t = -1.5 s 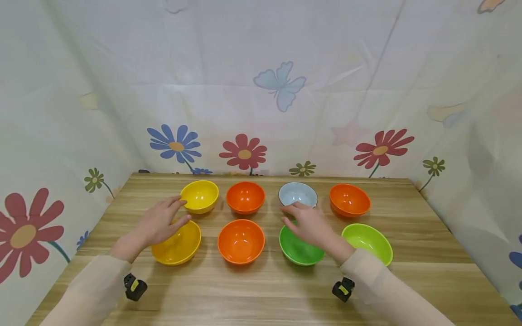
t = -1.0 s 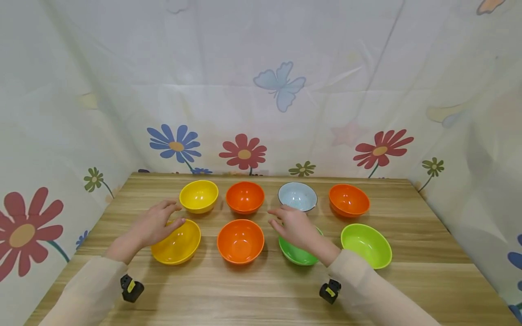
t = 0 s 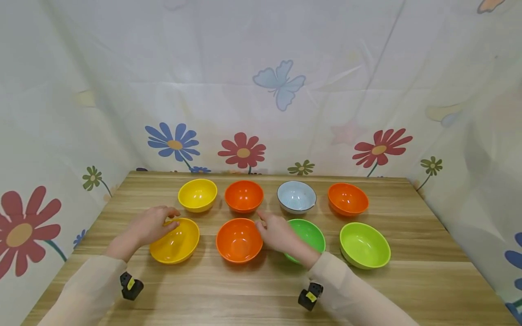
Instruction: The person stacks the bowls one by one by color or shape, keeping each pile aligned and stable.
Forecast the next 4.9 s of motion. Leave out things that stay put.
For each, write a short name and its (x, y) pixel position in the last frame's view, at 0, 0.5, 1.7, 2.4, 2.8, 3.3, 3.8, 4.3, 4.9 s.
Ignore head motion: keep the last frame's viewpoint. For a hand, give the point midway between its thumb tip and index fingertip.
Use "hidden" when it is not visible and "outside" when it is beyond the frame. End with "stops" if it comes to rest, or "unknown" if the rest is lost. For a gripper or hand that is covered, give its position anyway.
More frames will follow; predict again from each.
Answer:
golden yellow plastic bowl: (175, 242) (175, 242) (175, 242) (175, 239) (177, 235) (186, 230) (199, 226) (213, 224) (230, 231)
left hand: (187, 218) (188, 220) (183, 220) (182, 217) (184, 213) (194, 208) (206, 204) (220, 201) (235, 208)
right hand: (261, 214) (260, 218) (262, 225) stops

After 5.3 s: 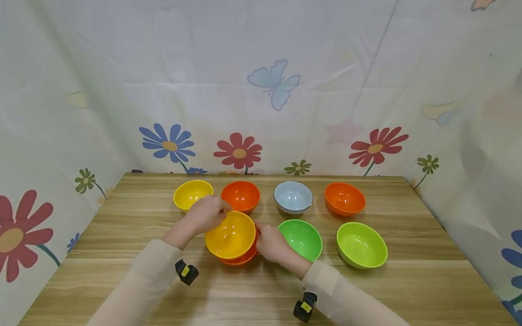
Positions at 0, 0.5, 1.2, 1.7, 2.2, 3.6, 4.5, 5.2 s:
left hand: (234, 212) (237, 215) (238, 217) (238, 218) (238, 218) (238, 219) (221, 218) (218, 222)

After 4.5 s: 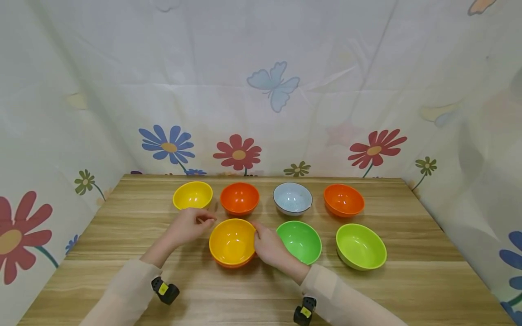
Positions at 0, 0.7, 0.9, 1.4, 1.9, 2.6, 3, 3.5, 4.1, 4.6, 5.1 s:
left hand: (221, 220) (217, 224) (218, 226) (219, 230) stops
right hand: (256, 225) (257, 225) (257, 225) (257, 225) (257, 225) (256, 224) (254, 223) (252, 220) (256, 221) (270, 224) (287, 223)

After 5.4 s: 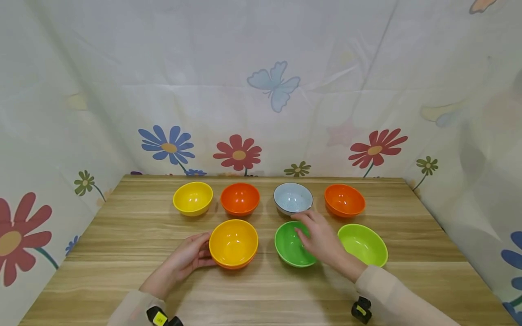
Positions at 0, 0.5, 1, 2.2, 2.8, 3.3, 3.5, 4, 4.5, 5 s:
green plastic bowl: (298, 244) (298, 244) (298, 244) (298, 244) (298, 244) (298, 244) (298, 244) (296, 243) (294, 240) (288, 233)
right hand: (297, 222) (307, 220) (310, 222) (312, 226) (313, 227) (313, 226) (313, 226) (311, 224) (307, 222) (301, 213)

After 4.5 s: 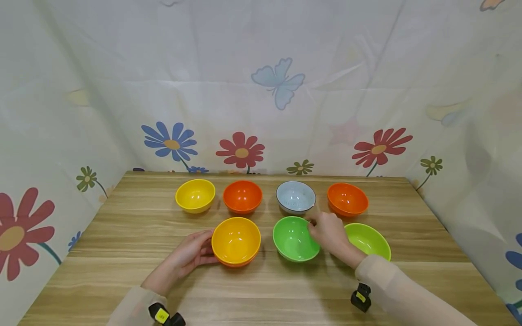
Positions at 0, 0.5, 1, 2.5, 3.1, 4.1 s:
green plastic bowl: (297, 239) (291, 231) (284, 226) (251, 222) (239, 230) (236, 237)
right hand: (310, 220) (304, 212) (297, 206) (266, 201) (256, 208) (251, 214)

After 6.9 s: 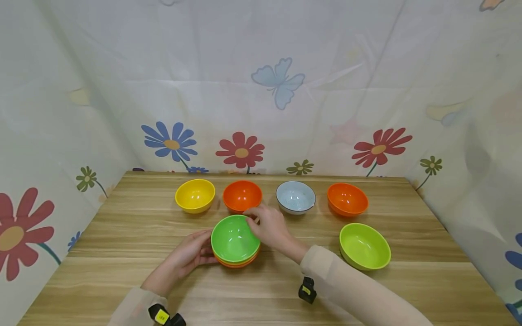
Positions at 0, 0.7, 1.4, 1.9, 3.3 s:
right hand: (250, 215) (255, 222) (274, 232) (298, 231) (366, 225)

